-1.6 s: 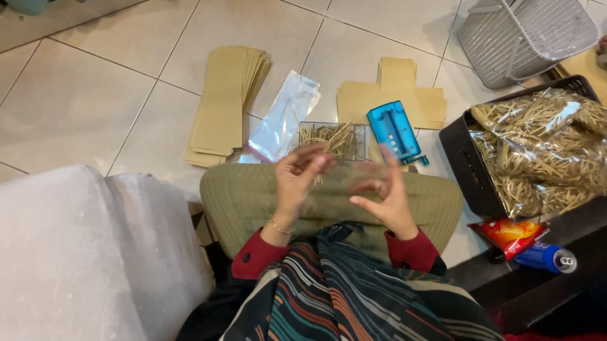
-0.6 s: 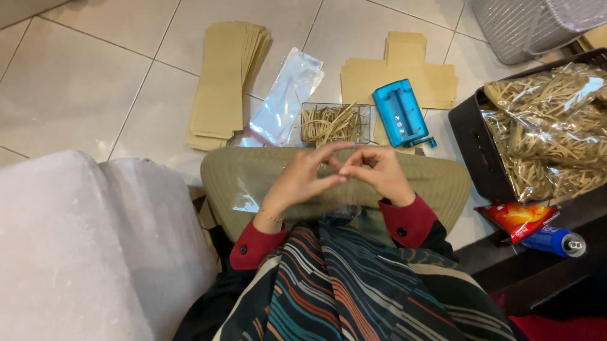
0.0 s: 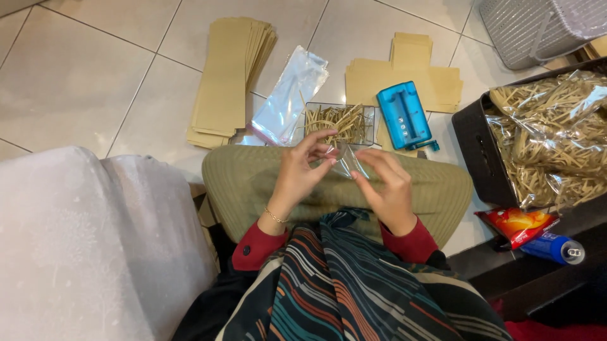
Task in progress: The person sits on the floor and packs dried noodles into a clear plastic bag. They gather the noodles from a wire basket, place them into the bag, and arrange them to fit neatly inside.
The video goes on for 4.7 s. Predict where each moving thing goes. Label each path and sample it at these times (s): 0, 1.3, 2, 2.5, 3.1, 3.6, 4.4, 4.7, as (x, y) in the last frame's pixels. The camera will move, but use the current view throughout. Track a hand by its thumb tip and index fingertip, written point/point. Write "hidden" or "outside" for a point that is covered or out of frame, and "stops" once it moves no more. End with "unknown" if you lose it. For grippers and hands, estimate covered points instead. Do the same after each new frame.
clear plastic bag: (340, 178) (347, 183) (344, 194) (319, 192) (282, 177) (273, 169) (248, 156) (287, 198)
bundle of tan dried noodles: (336, 124) (336, 124) (336, 124) (336, 124) (336, 124) (336, 124) (335, 110) (337, 119)
left hand: (337, 163)/(337, 130) (343, 168)/(347, 163) (361, 198)/(362, 188) (307, 219)/(311, 196) (338, 168)/(324, 140) (314, 172)/(317, 156) (276, 178)/(278, 171) (315, 194)/(311, 183)
right hand: (351, 170)/(355, 155) (365, 163)/(362, 162) (382, 177)/(373, 181) (393, 171)/(387, 172) (337, 173)/(343, 158) (332, 172)/(337, 159) (310, 133)/(299, 118) (345, 133)/(323, 117)

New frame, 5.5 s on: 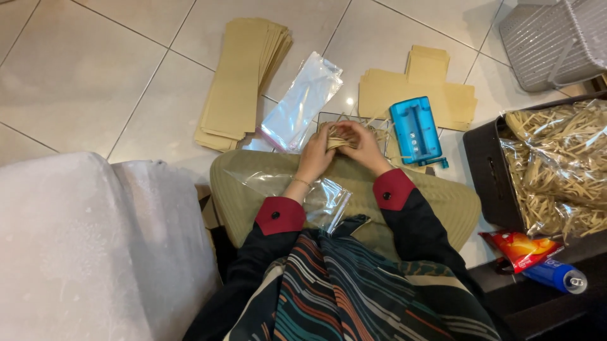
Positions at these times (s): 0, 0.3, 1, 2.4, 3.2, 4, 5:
clear plastic bag: (289, 194) (289, 194) (289, 194) (314, 179) (322, 163) (322, 161) (308, 163)
bundle of tan dried noodles: (341, 138) (346, 137) (333, 141) (374, 135) (367, 138) (360, 143) (366, 142)
left hand: (333, 152)/(334, 122) (329, 151)/(333, 134) (335, 144)/(332, 127) (319, 169)/(323, 169) (335, 142)/(334, 131) (330, 146)/(335, 141) (299, 143)/(285, 150)
right hand: (336, 148)/(336, 121) (348, 155)/(356, 123) (318, 156)/(326, 129) (357, 139)/(365, 125) (347, 138)/(353, 127) (343, 149)/(346, 137) (346, 148)/(353, 134)

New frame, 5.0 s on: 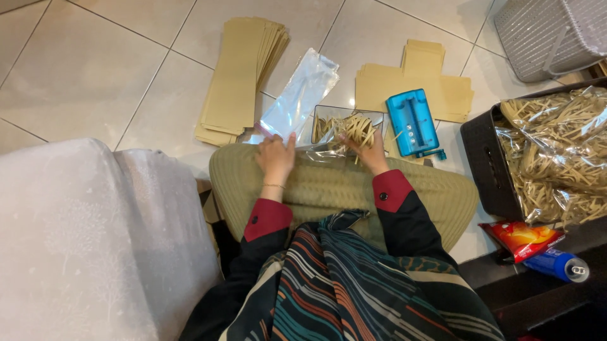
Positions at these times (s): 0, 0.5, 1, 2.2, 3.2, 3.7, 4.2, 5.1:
clear plastic bag: (303, 154) (303, 154) (279, 161) (271, 162) (268, 159) (271, 156) (275, 154) (292, 146)
bundle of tan dried noodles: (358, 130) (361, 131) (346, 134) (341, 133) (335, 143) (339, 142) (331, 145) (334, 142)
left hand: (294, 135)/(281, 143) (294, 148)/(282, 144) (233, 171)/(217, 144) (331, 153)/(315, 133) (310, 143)/(317, 140) (317, 141)/(323, 135) (316, 145)/(318, 133) (315, 140)/(319, 137)
right hand: (340, 138)/(347, 125) (346, 139)/(351, 124) (335, 147)/(339, 133) (332, 145)/(335, 133) (350, 145)/(342, 136) (346, 145)/(341, 141) (327, 163)/(325, 130) (331, 139)/(332, 125)

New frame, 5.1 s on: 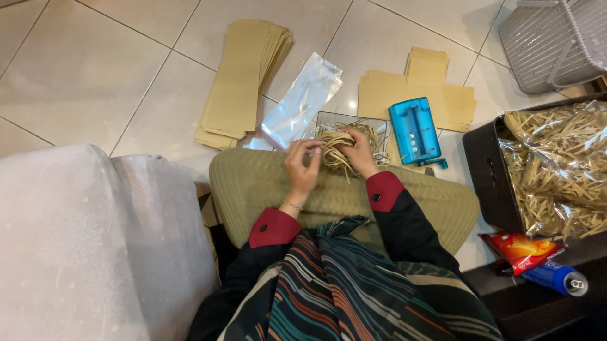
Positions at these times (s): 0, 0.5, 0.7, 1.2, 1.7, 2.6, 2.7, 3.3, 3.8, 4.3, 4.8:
clear plastic bag: (294, 152) (312, 140) (322, 133) (315, 134) (320, 134) (316, 135) (316, 135) (326, 134) (320, 132) stops
bundle of tan dried noodles: (336, 148) (340, 144) (337, 144) (330, 142) (334, 143) (324, 138) (324, 138) (336, 141) (328, 137) stops
left hand: (318, 147)/(322, 144) (329, 134)/(326, 117) (338, 137)/(324, 123) (325, 131)/(316, 119) (330, 132)/(324, 120) (321, 128)/(316, 125) (322, 128)/(317, 124) (325, 129)/(322, 125) (318, 126)/(316, 126) (330, 125)/(311, 127) (329, 127)/(319, 126)
right hand: (333, 145)/(335, 131) (335, 142)/(339, 127) (335, 141)/(338, 125) (331, 148)/(324, 129) (338, 141)/(339, 134) (330, 148)/(322, 133) (329, 145)/(323, 134) (329, 135)/(354, 136) (336, 138)/(329, 133) (333, 140)/(346, 140) (339, 131)/(344, 128)

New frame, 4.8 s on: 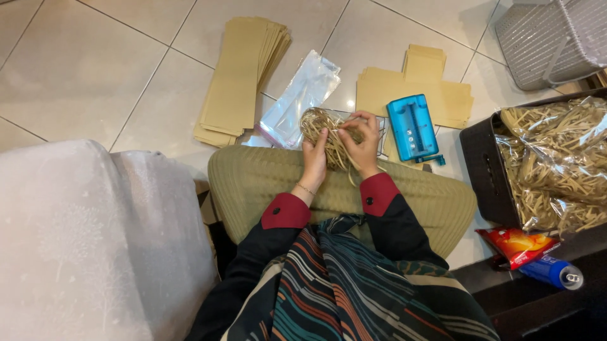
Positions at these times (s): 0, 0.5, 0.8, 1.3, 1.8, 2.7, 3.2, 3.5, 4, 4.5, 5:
clear plastic bag: (320, 128) (312, 125) (315, 121) (300, 117) (291, 112) (280, 104) (288, 108) (288, 105) (289, 101) (289, 100) (315, 94)
bundle of tan dried noodles: (328, 134) (325, 133) (324, 128) (316, 124) (309, 116) (315, 118) (308, 116) (314, 116) (304, 109) (302, 107) (317, 98)
left hand: (327, 124)/(318, 124) (321, 122)/(309, 116) (334, 121)/(314, 124) (323, 122)/(313, 118) (340, 126)/(327, 118) (330, 128)/(317, 121) (314, 118)/(318, 124) (319, 123)/(316, 124) (334, 119)/(322, 121) (328, 129)/(315, 124) (345, 131)/(336, 120)
right hand: (338, 128)/(342, 126) (324, 159)/(339, 125) (337, 137)/(338, 132) (326, 153)/(335, 132) (332, 134)/(328, 121) (345, 132)/(354, 129) (341, 132)/(341, 122) (343, 129)/(364, 115) (336, 131)/(359, 106) (339, 144)/(338, 138) (357, 140)/(342, 119)

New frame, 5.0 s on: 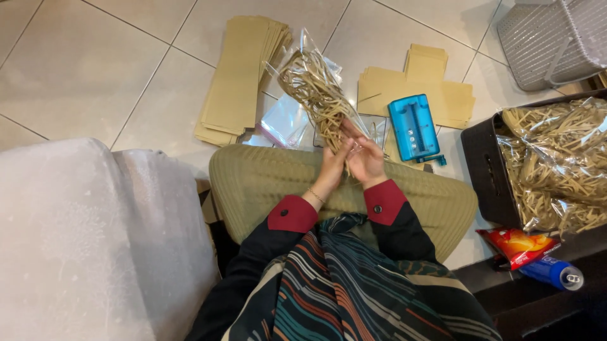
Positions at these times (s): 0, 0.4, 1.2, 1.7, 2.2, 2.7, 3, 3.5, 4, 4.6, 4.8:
clear plastic bag: (316, 93) (321, 105) (315, 109) (317, 115) (311, 105) (297, 106) (295, 106) (282, 110) (293, 115) (288, 98) (292, 98)
bundle of tan dried noodles: (318, 97) (323, 106) (316, 110) (318, 115) (312, 106) (297, 107) (294, 106) (282, 111) (293, 115) (291, 102) (295, 102)
left hand: (346, 130)/(336, 119) (279, 101)/(278, 93) (278, 73)/(274, 59) (317, 103)/(305, 94) (344, 129)/(326, 114) (315, 115)/(310, 113) (304, 120)/(296, 118) (285, 115)/(272, 118) (295, 112)/(290, 111) (330, 122)/(310, 109) (330, 123)/(316, 107)
right hand: (358, 139)/(343, 118) (371, 127)/(351, 120) (370, 131)/(349, 127) (361, 134)/(339, 128) (360, 130)/(336, 122) (364, 129)/(339, 123) (364, 136)/(380, 98) (339, 156)/(348, 130) (353, 134)/(351, 126) (348, 141)/(340, 124) (351, 140)/(337, 125)

